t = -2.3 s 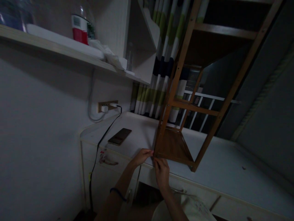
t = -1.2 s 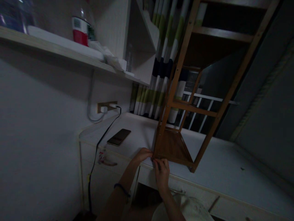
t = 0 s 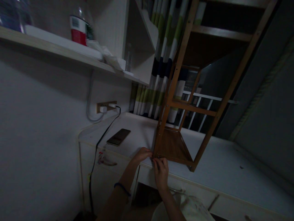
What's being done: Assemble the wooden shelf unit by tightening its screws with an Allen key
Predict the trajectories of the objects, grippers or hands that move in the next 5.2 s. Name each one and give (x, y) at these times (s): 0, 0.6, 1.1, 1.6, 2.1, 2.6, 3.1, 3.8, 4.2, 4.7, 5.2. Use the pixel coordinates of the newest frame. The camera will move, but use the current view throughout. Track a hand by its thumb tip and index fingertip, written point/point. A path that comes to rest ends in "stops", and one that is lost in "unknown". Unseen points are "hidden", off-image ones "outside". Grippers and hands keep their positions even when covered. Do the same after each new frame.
small metal Allen key: (153, 160) (153, 160) (153, 160) (153, 160) (153, 159) (153, 160) (153, 159) (156, 160) (163, 158) hidden hidden
right hand: (155, 162)/(153, 160) (156, 162)/(153, 160) (156, 162)/(154, 160) (156, 162)/(154, 160) (156, 162)/(153, 159) (156, 162)/(154, 160) (156, 161)/(154, 159) (158, 164)/(156, 162) (166, 163)/(164, 159) (200, 163)/(196, 165) (193, 159)/(191, 166)

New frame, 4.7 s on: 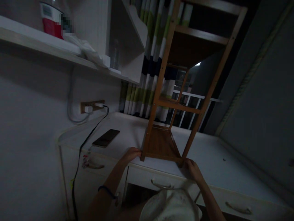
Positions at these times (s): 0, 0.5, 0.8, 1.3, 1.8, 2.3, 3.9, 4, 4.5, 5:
wooden shelf unit: (182, 91) (180, 89) (185, 90) (188, 91) (188, 90) (189, 91) hidden (187, 95) stops
right hand: (187, 160)/(184, 162) (181, 156)/(180, 162) (184, 157)/(185, 166) (187, 162)/(188, 171) (187, 163)/(188, 172) (193, 172)/(190, 171) unknown

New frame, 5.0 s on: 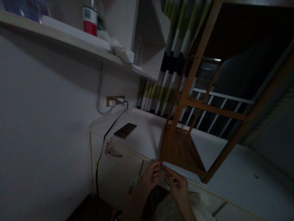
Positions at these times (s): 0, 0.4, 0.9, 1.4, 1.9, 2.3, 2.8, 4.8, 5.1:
small metal Allen key: (164, 168) (162, 166) (162, 166) (162, 166) (163, 166) (162, 165) (162, 165) (159, 164) hidden
left hand: (159, 161)/(161, 163) (158, 162)/(159, 163) (158, 161)/(161, 162) (159, 161)/(161, 163) (159, 161)/(160, 163) (159, 161)/(160, 163) (159, 160)/(160, 162) (157, 161)/(156, 166) (156, 160)/(160, 163)
right hand: (167, 174)/(164, 168) (165, 170)/(162, 165) (166, 171)/(163, 166) (166, 170)/(163, 165) (167, 169)/(163, 164) (167, 170)/(163, 166) (166, 168)/(163, 166) (162, 172)/(157, 166) (161, 172)/(158, 168)

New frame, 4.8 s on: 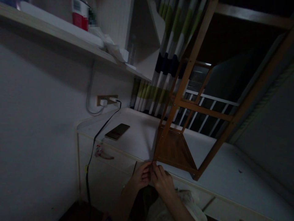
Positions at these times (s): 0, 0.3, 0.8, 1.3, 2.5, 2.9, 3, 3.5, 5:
right hand: (156, 173)/(151, 167) (155, 173)/(151, 169) (154, 173)/(151, 168) (154, 172)/(151, 168) (156, 164)/(155, 160) (156, 163)/(157, 157) (156, 164)/(157, 159) (161, 168)/(157, 163) (154, 174)/(151, 170)

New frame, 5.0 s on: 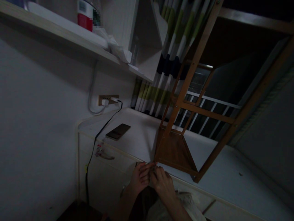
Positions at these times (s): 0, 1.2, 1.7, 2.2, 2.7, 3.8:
small metal Allen key: hidden (148, 165) (151, 164) (153, 162) (154, 162) (156, 164)
left hand: (146, 163)/(152, 165) (138, 158)/(143, 155) (149, 165)/(154, 154) (153, 164)/(158, 159) (153, 163)/(157, 164) (155, 165)/(160, 164)
right hand: (154, 175)/(151, 171) (155, 171)/(149, 167) (154, 166)/(152, 165) (156, 165)/(156, 166) (156, 164)/(157, 165) (159, 165)/(159, 167)

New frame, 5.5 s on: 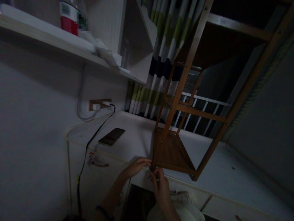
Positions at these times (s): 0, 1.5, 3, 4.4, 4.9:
small metal Allen key: (152, 173) (152, 170) (152, 173) (152, 167) (155, 171)
left hand: (147, 165)/(152, 162) (147, 163)/(153, 162) (147, 163)/(154, 163) (148, 161)/(153, 159) (149, 170)/(154, 156)
right hand: (153, 175)/(152, 176) (155, 171)/(152, 173) (154, 178)/(152, 178) (153, 169)/(153, 170) (157, 171)/(160, 171)

